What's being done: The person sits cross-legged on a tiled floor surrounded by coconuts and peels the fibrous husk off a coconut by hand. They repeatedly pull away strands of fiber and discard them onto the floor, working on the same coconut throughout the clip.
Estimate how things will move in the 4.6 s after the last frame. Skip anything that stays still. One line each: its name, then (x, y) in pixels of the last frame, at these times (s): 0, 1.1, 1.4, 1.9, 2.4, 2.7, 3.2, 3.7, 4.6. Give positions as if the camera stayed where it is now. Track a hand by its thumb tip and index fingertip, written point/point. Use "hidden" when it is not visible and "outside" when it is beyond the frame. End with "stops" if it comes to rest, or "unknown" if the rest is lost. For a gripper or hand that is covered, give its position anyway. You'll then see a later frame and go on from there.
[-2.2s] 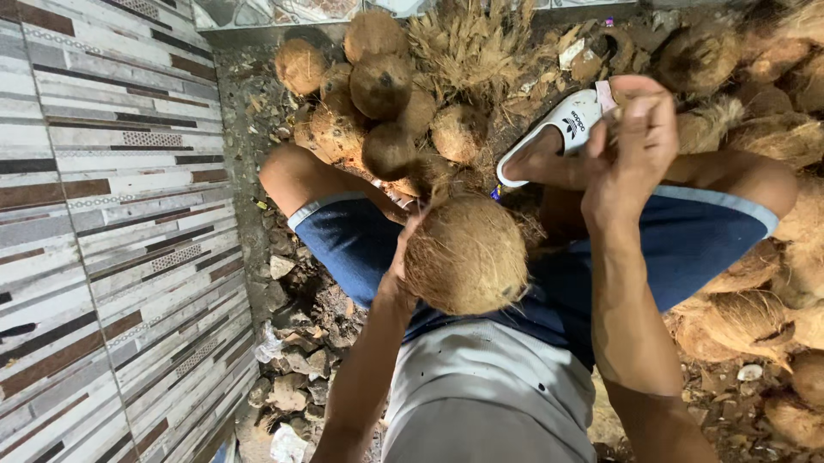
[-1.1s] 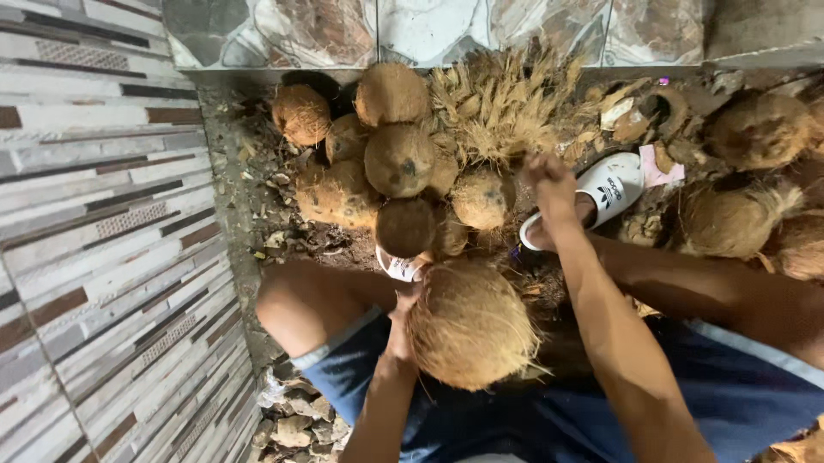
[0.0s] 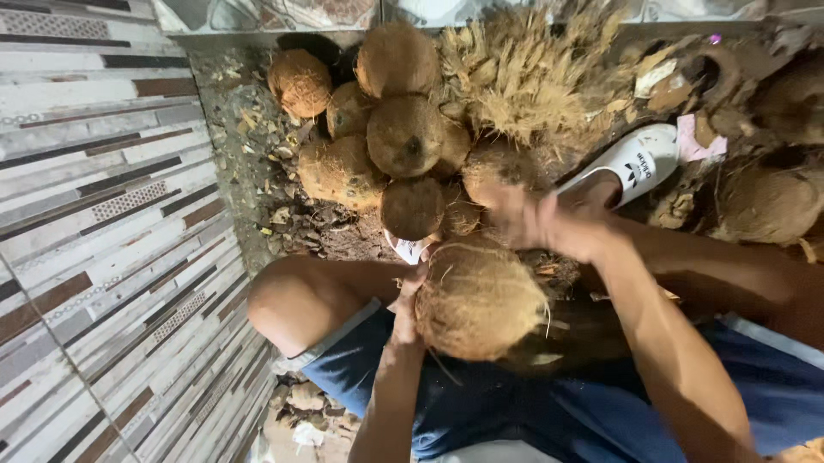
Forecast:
round brown coconut: (476, 298) (473, 171) stops
brown coconut with fibrous tuft: (788, 103) (788, 103) (788, 103) (788, 103) (788, 103) (788, 103) outside (789, 135) outside
left hand: (426, 266)/(438, 245) (432, 241)/(449, 257) (392, 304)/(365, 292) (452, 231)/(418, 214) (709, 156)/(696, 140) (723, 160)/(712, 151) (821, 126)/(810, 76) (782, 145)/(801, 104) outside
right hand: (526, 187)/(520, 148) (448, 214)/(498, 155) (457, 219)/(502, 165) (560, 148)/(626, 82) (731, 79)/(724, 66) (713, 81)/(747, 50) outside (808, 113)/(821, 138) outside

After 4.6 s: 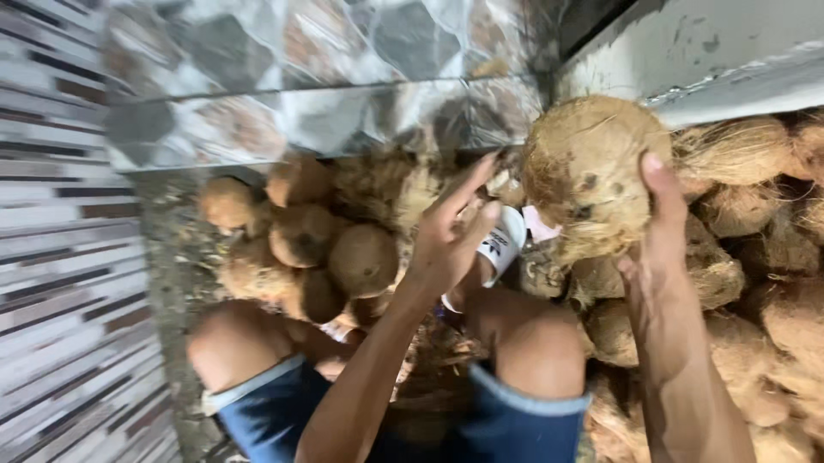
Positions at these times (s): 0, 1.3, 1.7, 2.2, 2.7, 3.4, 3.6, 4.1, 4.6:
brown coconut with fibrous tuft: (596, 171) (388, 424) (395, 401) (392, 397) (381, 413) (394, 414) (396, 399) (405, 406) outside
left hand: (497, 213)/(492, 162) outside/(340, 416) outside/(328, 378) (346, 429)/(355, 383) (348, 426)/(352, 383) (352, 430)/(367, 388) (344, 426)/(360, 386) (297, 450)/(331, 421) outside/(384, 421)
right hand: (650, 162)/(605, 139) outside/(399, 403) (456, 461)/(396, 418) outside/(446, 460) outside outside/(437, 462) outside outside/(435, 415) outside/(418, 458)

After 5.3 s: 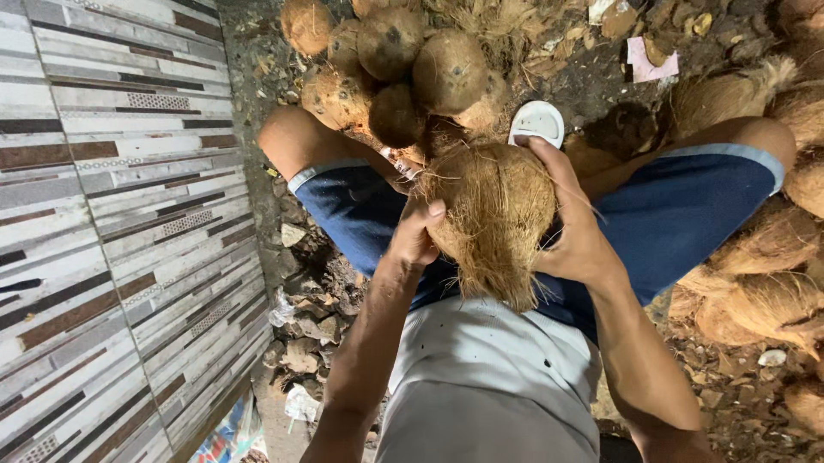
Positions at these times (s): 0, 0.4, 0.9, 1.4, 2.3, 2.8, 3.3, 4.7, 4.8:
brown coconut with fibrous tuft: (492, 212) (483, 201) (481, 199) (482, 199) (483, 207) (483, 206) (492, 212) (480, 209) (479, 213)
large tuft of husk fibers: hidden hidden (527, 217) (542, 226) (532, 238) (532, 239) (567, 177) (592, 128) (580, 157)
left hand: (459, 215)/(456, 171) (440, 194)/(454, 173) (449, 193)/(457, 179) (440, 185)/(453, 177) (460, 194)/(450, 177) (463, 185)/(445, 167) (480, 196)/(459, 170) (456, 194)/(455, 184) (452, 183)/(459, 173)
right hand: (504, 259)/(535, 146) (517, 257)/(510, 250) (547, 227)/(535, 204) (518, 230)/(518, 198) (499, 232)/(520, 219) (493, 264)/(490, 211) (541, 183)/(539, 190) (580, 139)/(560, 150) (508, 199)/(515, 150)

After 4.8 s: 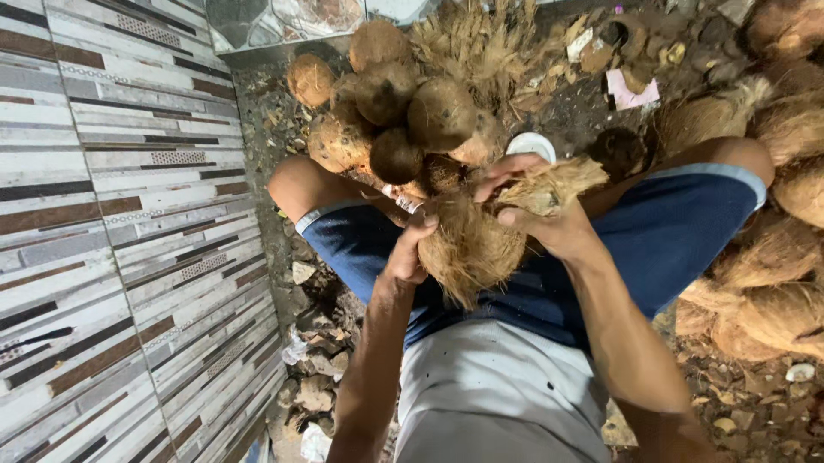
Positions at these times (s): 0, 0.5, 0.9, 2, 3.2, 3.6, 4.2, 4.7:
brown coconut with fibrous tuft: (471, 240) (474, 249) (470, 246) (466, 247) (441, 232) (481, 233) (474, 209) (474, 209)
large tuft of husk fibers: (554, 185) (579, 159) (563, 181) (609, 168) (503, 150) (509, 139) (490, 30) hidden
left hand: (445, 214)/(453, 203) (449, 232)/(452, 214) (437, 232)/(455, 218) (448, 223)/(459, 200) (387, 221)/(412, 221) (442, 221)/(465, 218) (444, 199)/(466, 195) (449, 202)/(462, 202)
right hand: (492, 227)/(495, 182) (573, 157)/(547, 212) (517, 220)/(487, 200) (594, 158)/(567, 208) (505, 176)/(509, 186) (525, 146)/(517, 158) (499, 45)/outside (449, 67)/(460, 63)

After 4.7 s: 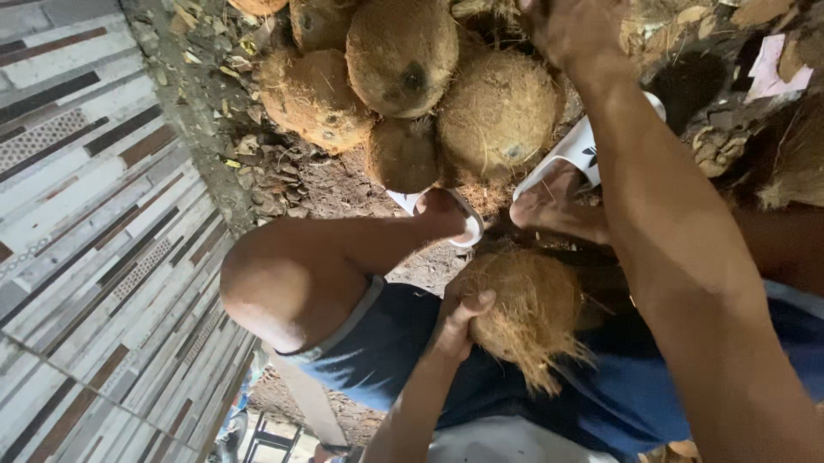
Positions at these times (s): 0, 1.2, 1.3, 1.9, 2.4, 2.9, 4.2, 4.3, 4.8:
brown coconut with fibrous tuft: (520, 307) (538, 437) (541, 428) (532, 358) (532, 341) (499, 318) (472, 312) (477, 299) (475, 301)
left hand: (490, 303)/(499, 268) (524, 372)/(513, 295) (525, 362)/(521, 295) (520, 351)/(521, 297) (507, 341)/(504, 284) (461, 312)/(469, 268) (426, 299)/(450, 252) (427, 289)/(444, 241) (424, 288)/(452, 250)
right hand: (517, 2)/outside outside outside outside outside outside/(725, 449) outside outside outside

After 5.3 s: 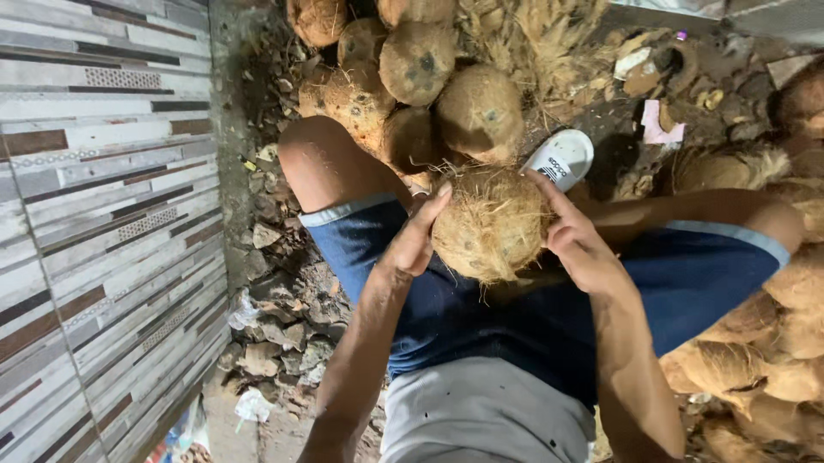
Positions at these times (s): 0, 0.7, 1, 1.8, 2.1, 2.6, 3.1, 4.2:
brown coconut with fibrous tuft: (491, 223) (517, 277) (504, 276) (526, 308) (525, 305) (527, 306) (524, 303) (522, 301)
left hand: (447, 197)/(442, 190) (464, 256)/(473, 219) (471, 266)/(477, 227) (500, 277)/(498, 238) (484, 270)/(485, 241) (504, 278)/(504, 238) (504, 274)/(509, 240) (490, 260)/(490, 236)
right hand: (561, 207)/(542, 168) (570, 346)/(585, 263) (581, 404)/(597, 339) (596, 324)/(576, 330) (584, 365)/(571, 326) (582, 321)/(567, 331) (623, 298)/(594, 307) (541, 398)/(573, 325)

